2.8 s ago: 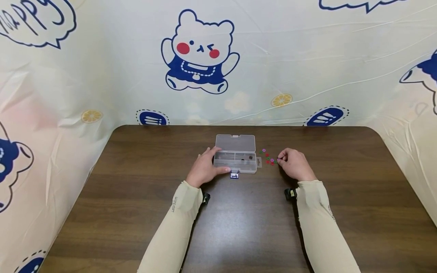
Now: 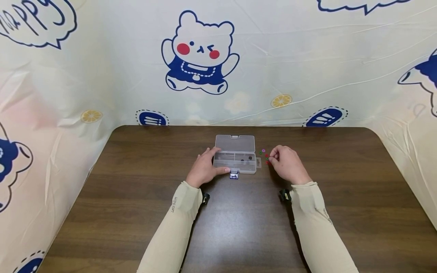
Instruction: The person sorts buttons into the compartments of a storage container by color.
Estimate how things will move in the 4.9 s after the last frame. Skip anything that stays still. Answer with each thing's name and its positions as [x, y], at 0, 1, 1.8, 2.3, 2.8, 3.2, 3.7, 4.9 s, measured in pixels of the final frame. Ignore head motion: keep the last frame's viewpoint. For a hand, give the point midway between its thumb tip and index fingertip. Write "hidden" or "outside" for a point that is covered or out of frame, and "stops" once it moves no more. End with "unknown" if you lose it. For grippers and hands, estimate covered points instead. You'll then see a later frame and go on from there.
purple button: [270, 158] hidden hidden hidden hidden [253, 166] stops
right hand: [265, 159] [257, 161] [251, 162] [249, 164] [249, 164] [250, 163] [254, 161] [267, 160]

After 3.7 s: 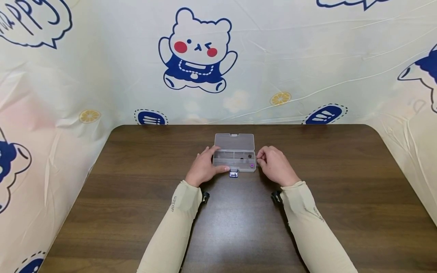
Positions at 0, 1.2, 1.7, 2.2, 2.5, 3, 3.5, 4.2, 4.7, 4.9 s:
right hand: [253, 159] [266, 159] stops

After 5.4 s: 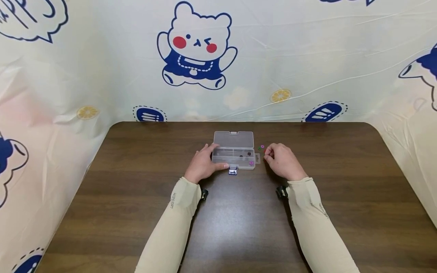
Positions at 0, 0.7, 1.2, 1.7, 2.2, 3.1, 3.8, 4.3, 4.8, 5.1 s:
purple button: [266, 156] [262, 157] [260, 157] hidden hidden hidden hidden hidden [251, 162] [251, 162]
right hand: [261, 157] [257, 157] [255, 157] [251, 160] [248, 162] [247, 163] [248, 163] [248, 162] [251, 158] [252, 157]

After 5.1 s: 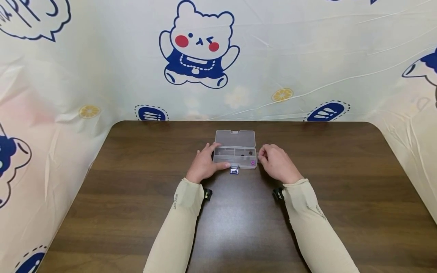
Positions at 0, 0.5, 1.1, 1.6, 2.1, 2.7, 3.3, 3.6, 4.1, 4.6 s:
right hand: [254, 157] [256, 154] [260, 150] [260, 147] [258, 146] [259, 147] stops

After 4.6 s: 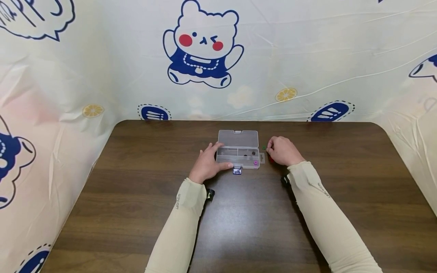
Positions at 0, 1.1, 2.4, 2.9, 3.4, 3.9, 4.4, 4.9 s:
purple button: [268, 149] [266, 147] [261, 150] [259, 151] [257, 154] [254, 158] [251, 159] [249, 160]
right hand: [262, 149] [261, 148] [256, 150] [254, 152] [252, 155] [249, 159] [246, 161] [244, 161]

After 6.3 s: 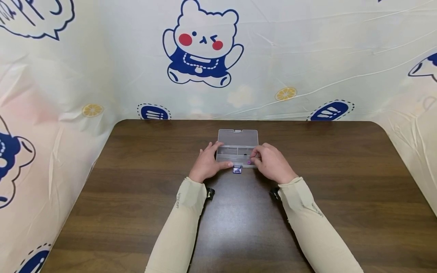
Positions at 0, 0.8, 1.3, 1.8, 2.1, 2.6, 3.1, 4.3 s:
right hand: [247, 159] [254, 158] [257, 157] [262, 155] [265, 155] [271, 155] [269, 158] [268, 161]

